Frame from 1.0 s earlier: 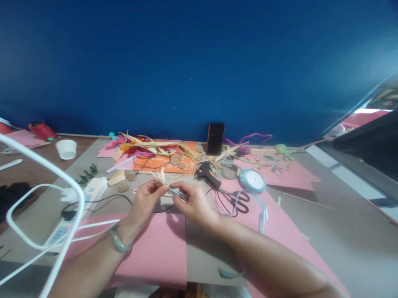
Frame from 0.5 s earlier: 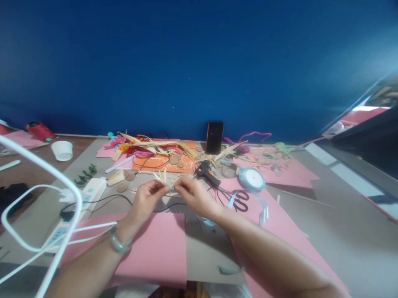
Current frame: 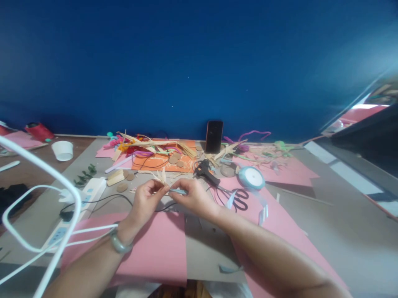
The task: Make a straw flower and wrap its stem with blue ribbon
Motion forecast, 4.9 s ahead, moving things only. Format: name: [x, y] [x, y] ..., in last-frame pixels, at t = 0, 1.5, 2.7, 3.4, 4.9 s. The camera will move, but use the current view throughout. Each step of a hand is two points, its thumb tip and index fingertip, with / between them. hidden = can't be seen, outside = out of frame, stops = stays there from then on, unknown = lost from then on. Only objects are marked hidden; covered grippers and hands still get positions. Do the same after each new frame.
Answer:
light blue ribbon strip: [178, 191] [177, 190] [180, 191] [204, 217] [227, 200]

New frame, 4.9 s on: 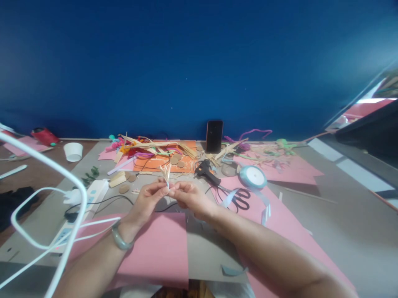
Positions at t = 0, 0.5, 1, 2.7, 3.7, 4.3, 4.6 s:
light blue ribbon strip: [228, 199] [228, 199] [228, 200] [199, 218] [228, 200] [196, 217] [227, 200]
left hand: [167, 189]/[171, 187] [166, 186]/[165, 191] [167, 186]/[166, 190] [168, 186]/[173, 187] [169, 189]/[165, 192] [169, 190]/[172, 190] [169, 187]/[169, 192]

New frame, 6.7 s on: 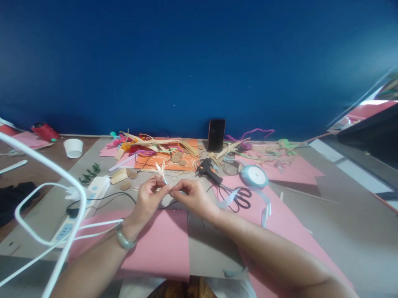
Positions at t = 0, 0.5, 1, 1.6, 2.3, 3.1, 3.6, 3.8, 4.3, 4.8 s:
straw flower on a stem: [164, 178] [168, 177] [163, 176] [164, 177] [164, 177] [171, 185] [170, 187] [173, 188] [178, 193] [182, 201]
light blue ribbon strip: [228, 199] [198, 212] [229, 199] [228, 199] [228, 200] [195, 205] [196, 206] [195, 208] [195, 211] [193, 211]
left hand: [170, 186]/[165, 191] [171, 186]/[174, 188] [171, 184]/[167, 192] [170, 186]/[165, 190] [170, 186]/[169, 189] [168, 188]/[171, 188] [166, 190]/[170, 191] [168, 191]/[172, 191] [172, 195]/[177, 195] [174, 197]/[179, 199]
right hand: [171, 191]/[173, 195] [172, 190]/[177, 195] [170, 192]/[171, 193] [171, 191]/[172, 194] [172, 188]/[173, 190] [181, 185]/[181, 183] [179, 181]/[181, 190] [181, 186]/[180, 180] [182, 190]/[179, 184] [183, 197]/[179, 191]

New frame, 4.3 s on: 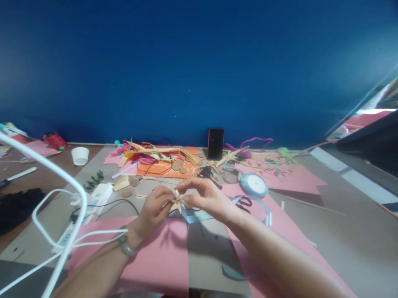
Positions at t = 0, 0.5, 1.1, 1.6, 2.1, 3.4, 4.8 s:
straw flower on a stem: [177, 200] [181, 208] [184, 214] [171, 192] [173, 193] [161, 177] [172, 189]
light blue ribbon strip: [194, 219] [192, 219] [189, 219] [181, 199] [227, 199] [196, 205] [187, 214]
left hand: [171, 202]/[177, 202] [173, 205]/[178, 206] [175, 206]/[180, 207] [164, 193]/[166, 193] [166, 195]/[167, 196] [163, 186]/[163, 187] [172, 196]/[171, 200]
right hand: [180, 197]/[178, 191] [181, 204]/[178, 198] [177, 201]/[176, 195] [181, 185]/[184, 175] [176, 197]/[179, 181] [208, 162]/[206, 170] [172, 196]/[173, 178]

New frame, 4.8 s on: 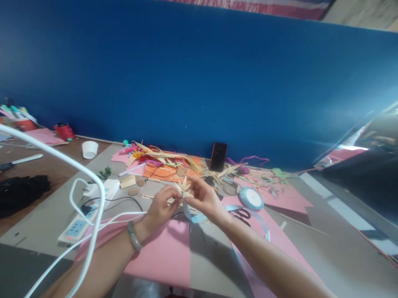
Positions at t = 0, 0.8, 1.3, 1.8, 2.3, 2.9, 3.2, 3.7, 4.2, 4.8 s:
straw flower on a stem: [183, 191] [179, 184] [175, 184] [173, 184] stops
light blue ribbon strip: [195, 217] [193, 218] [185, 202] [223, 208] [201, 218] [188, 208] [187, 201] [184, 199] [205, 218] [191, 198]
right hand: [185, 197]/[185, 182] [188, 193]/[189, 178] [181, 205]/[184, 202] [182, 194]/[183, 201] [184, 197]/[185, 200] [180, 216]/[183, 195] [190, 201]/[183, 197] [186, 193]/[190, 199] [186, 195]/[186, 200] [182, 197]/[183, 201]

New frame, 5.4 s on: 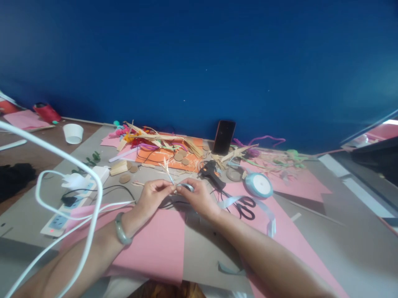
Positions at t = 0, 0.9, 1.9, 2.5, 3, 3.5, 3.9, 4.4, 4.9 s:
straw flower on a stem: [169, 175] [164, 179] [164, 178] [160, 174] [157, 172] stops
light blue ribbon strip: [187, 188] [186, 189] [201, 211] [202, 207] [194, 193] stops
black hot glue gun: [211, 173] [211, 173] [211, 173] [209, 170] [203, 169] [200, 162] [192, 174] [189, 176] [188, 178]
left hand: [176, 186]/[176, 190] [175, 187]/[173, 190] [174, 187]/[171, 189] [170, 180]/[167, 183] [169, 179]/[166, 179] stops
right hand: [177, 186]/[177, 190] [176, 189]/[178, 193] [182, 184]/[186, 174] [216, 179]/[216, 171] [206, 182]/[205, 179] [200, 174]/[206, 182] [195, 185]/[203, 192] [191, 186]/[195, 190] [191, 186]/[194, 189]

